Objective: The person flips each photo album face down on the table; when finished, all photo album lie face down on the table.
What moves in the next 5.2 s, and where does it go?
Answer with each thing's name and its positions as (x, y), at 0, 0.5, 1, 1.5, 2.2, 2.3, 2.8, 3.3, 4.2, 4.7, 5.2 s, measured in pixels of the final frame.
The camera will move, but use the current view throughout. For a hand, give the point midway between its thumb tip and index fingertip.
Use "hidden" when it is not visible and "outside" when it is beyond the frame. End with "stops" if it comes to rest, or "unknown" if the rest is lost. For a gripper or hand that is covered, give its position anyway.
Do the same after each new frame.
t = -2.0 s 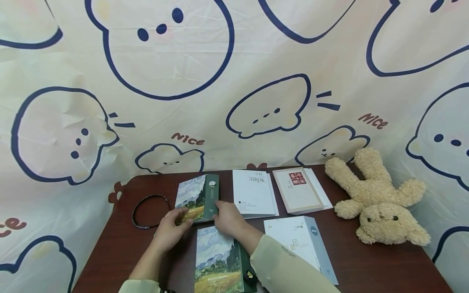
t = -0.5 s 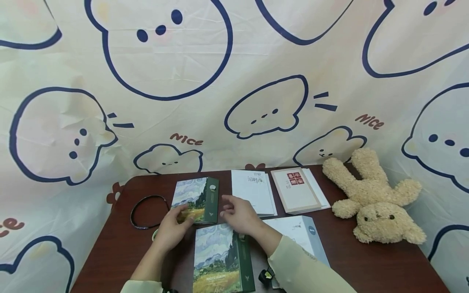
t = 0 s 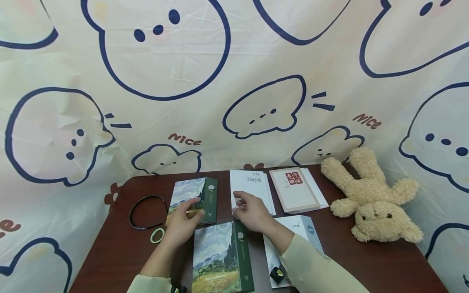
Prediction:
white photo album: (251, 192) (251, 192) (250, 193) (249, 193) (248, 193) (248, 192) (247, 193) (240, 193) (231, 189) (227, 189) (225, 188)
left hand: (197, 205) (213, 205) (222, 205) (228, 204) (232, 203) (231, 203) (228, 203) (221, 203) (214, 196) (214, 195) (218, 195)
right hand: (228, 200) (242, 199) (251, 197) (255, 200) (256, 201) (256, 201) (254, 201) (247, 201) (236, 202) (230, 204) (226, 201)

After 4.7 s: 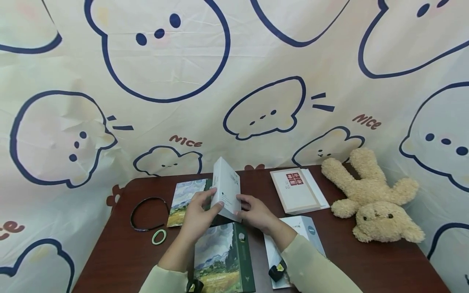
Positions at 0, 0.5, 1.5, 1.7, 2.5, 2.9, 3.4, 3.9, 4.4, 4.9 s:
white photo album: (228, 190) (225, 189) (228, 188) (231, 188) (239, 188) (242, 189) (245, 190) (246, 191) (244, 192) (242, 193)
left hand: (215, 196) (219, 195) (221, 194) (224, 196) (232, 205) (234, 208) (236, 214) (234, 214) (232, 214) unknown
right hand: (231, 205) (227, 202) (231, 190) (234, 190) (243, 189) (248, 190) (254, 190) (257, 193) (257, 196) (257, 200)

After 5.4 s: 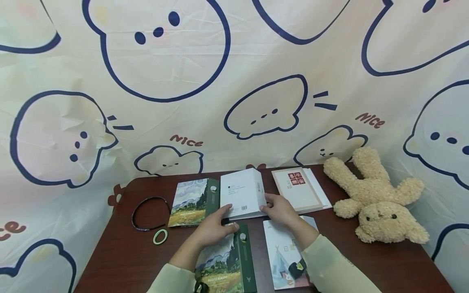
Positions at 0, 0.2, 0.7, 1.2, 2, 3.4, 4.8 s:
beige photo album with red characters: (299, 190) (299, 190) (299, 190) (299, 190) (296, 190) (294, 189) (287, 188)
left hand: (230, 215) (231, 215) (232, 212) (243, 206) (271, 205) (282, 203) (274, 199)
right hand: (258, 201) (258, 201) (261, 201) (273, 195) (304, 193) (306, 197) (296, 199)

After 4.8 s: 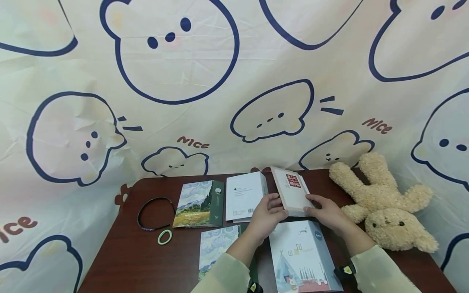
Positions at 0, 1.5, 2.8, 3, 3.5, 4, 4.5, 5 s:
beige photo album with red characters: (292, 191) (281, 188) (286, 186) (288, 186) (293, 187) (296, 188) (298, 191) (297, 194)
left hand: (279, 202) (270, 197) (279, 198) (282, 201) (287, 213) (287, 216) stops
right hand: (301, 202) (284, 199) (291, 185) (295, 185) (303, 187) (309, 190) (317, 194) (320, 200)

